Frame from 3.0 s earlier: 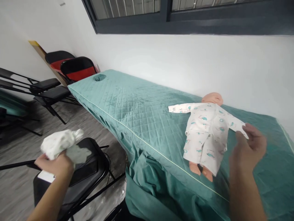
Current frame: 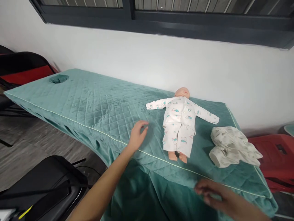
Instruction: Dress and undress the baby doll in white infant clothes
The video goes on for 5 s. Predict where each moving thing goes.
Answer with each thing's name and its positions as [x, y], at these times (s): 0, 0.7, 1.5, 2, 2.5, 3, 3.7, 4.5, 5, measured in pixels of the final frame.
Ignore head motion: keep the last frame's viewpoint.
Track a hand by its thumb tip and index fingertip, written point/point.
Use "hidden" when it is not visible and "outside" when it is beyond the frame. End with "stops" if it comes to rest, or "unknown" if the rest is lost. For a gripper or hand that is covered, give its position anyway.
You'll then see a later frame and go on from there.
left hand: [147, 128]/[149, 124] [147, 104]/[148, 101] [147, 103]/[148, 101] [147, 104]/[147, 99] [146, 104]/[147, 99] [182, 96]/[185, 95] [181, 98]/[186, 97] [183, 101]/[185, 101] [183, 103]/[186, 102]
right hand: [202, 186]/[195, 178] [196, 116]/[203, 111] stops

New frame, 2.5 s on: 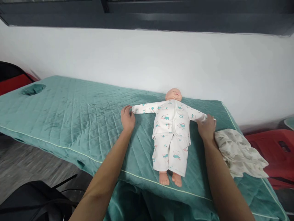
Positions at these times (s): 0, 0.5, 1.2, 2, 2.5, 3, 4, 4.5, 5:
left hand: [133, 112]/[134, 107] [172, 100]/[177, 98] [172, 102]/[178, 100] [174, 106]/[177, 105] [175, 109]/[177, 108] [174, 109]/[177, 108] [173, 112]/[177, 110] [175, 111]/[177, 109] [177, 114]/[177, 115]

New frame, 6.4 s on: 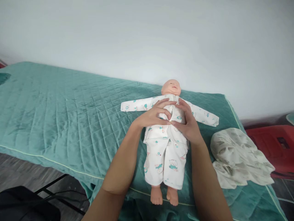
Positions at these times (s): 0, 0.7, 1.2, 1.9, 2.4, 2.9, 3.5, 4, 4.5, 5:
white printed baby shirt: [169, 118] [170, 117] [170, 117] [170, 117] [170, 117] [170, 117] [168, 115] [144, 115] [146, 114] [147, 112]
left hand: [171, 124]/[170, 122] [171, 122]/[169, 121] [170, 123]/[168, 122] [170, 121]/[168, 121] [170, 122]/[169, 121] [172, 123]/[172, 120] [145, 103]/[143, 105] [134, 110]/[129, 109] [133, 117]/[130, 110] [139, 113]/[137, 108]
right hand: [171, 121]/[175, 107] [172, 122]/[172, 120] [171, 122]/[172, 122] [171, 123]/[172, 122] [170, 122]/[173, 121] [170, 122]/[173, 117] [181, 113]/[183, 112] [182, 115]/[184, 117] [208, 118]/[209, 116] [190, 124]/[189, 111]

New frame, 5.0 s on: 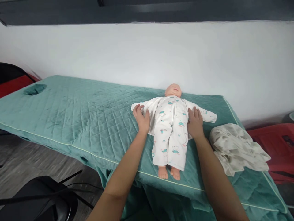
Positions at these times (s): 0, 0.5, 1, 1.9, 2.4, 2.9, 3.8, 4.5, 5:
white printed baby shirt: [153, 110] [192, 115] [189, 116] [150, 114] [149, 116] [150, 116] [149, 116] [192, 119] [195, 119]
left hand: [147, 111]/[145, 107] [154, 115]/[156, 109] [156, 106]/[158, 101] [149, 103]/[151, 100] [150, 103]/[151, 101] [147, 102]/[149, 99] [149, 105]/[152, 97] [152, 106]/[152, 99] [188, 109]/[187, 108]
right hand: [190, 120]/[189, 109] [199, 127]/[198, 115] [187, 104]/[186, 100] [180, 97]/[178, 94] [153, 104]/[152, 101] [156, 103]/[155, 101] [154, 102]/[153, 98] [188, 107]/[187, 103] [193, 107]/[192, 106]

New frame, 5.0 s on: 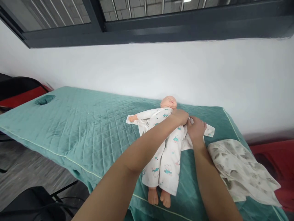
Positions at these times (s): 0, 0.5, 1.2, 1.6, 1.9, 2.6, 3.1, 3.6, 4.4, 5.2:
white printed baby shirt: [186, 136] [188, 135] [189, 134] [188, 132] [187, 131] [181, 132] stops
white printed baby pants: [164, 158] [164, 158] [164, 158] [164, 158] [164, 158] [164, 158] [157, 146] [157, 152] [158, 155] [157, 156]
baby doll: [166, 140] [164, 138] [161, 136] [158, 133] [156, 133] [161, 137] stops
left hand: [184, 122]/[184, 121] [183, 119]/[185, 118] [183, 117]/[185, 114] [178, 111]/[181, 108] [176, 110]/[179, 107] [179, 118]/[181, 115] [153, 117]/[155, 111] [152, 124]/[155, 121] [160, 124]/[157, 121] [153, 122]/[154, 124]
right hand: [189, 120]/[189, 118] [193, 120]/[191, 119] [196, 118]/[192, 119] [198, 118]/[194, 116] [199, 117]/[195, 115] [196, 118]/[196, 113] [163, 123]/[169, 111] [163, 125]/[165, 115] [163, 127]/[166, 126] [158, 128]/[163, 128]

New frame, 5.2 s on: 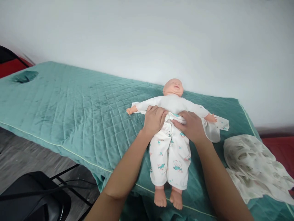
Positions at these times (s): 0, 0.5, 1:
left hand: [167, 112]/[166, 115] [161, 118]/[159, 122] [152, 129]/[159, 121]

